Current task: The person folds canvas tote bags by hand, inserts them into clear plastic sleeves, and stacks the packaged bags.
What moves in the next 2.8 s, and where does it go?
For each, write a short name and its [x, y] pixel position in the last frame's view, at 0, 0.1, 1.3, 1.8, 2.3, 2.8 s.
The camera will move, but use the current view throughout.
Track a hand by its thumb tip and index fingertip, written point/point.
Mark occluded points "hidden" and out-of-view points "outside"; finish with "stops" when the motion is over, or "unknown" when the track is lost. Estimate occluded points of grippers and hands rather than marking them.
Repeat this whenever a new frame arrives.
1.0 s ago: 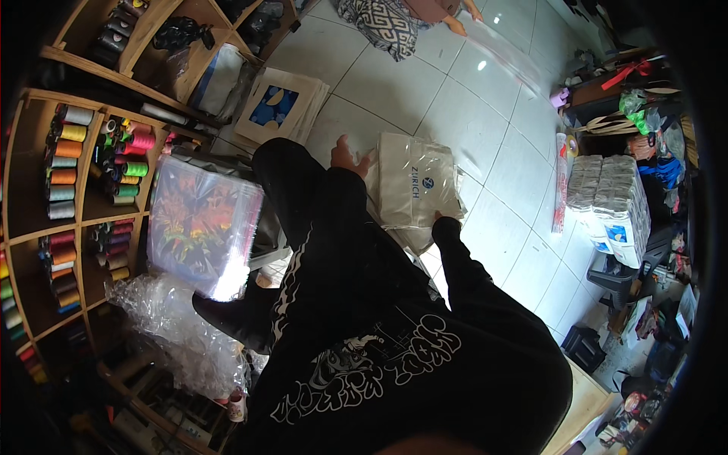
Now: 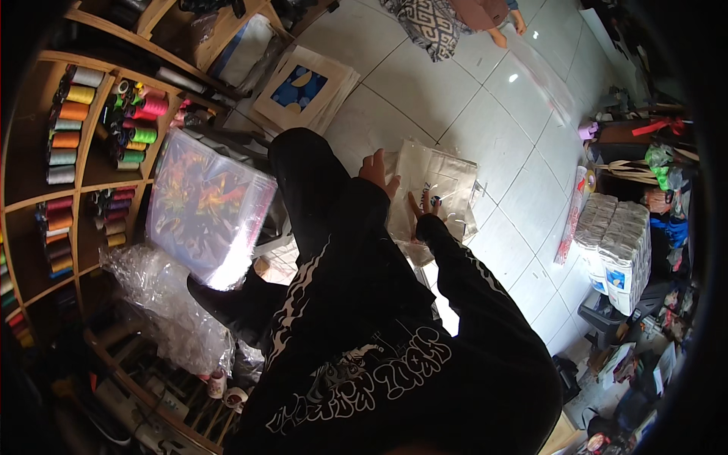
left hand: [397, 180]/[379, 148] [398, 180]/[380, 149] [397, 180]/[381, 150] [399, 180]/[384, 150] [403, 178]/[389, 148] [379, 199]/[369, 152]
right hand: [413, 243]/[410, 194] [411, 241]/[408, 194] [403, 246]/[409, 202] [400, 246]/[409, 201] [404, 246]/[414, 212] [372, 154]/[380, 144]

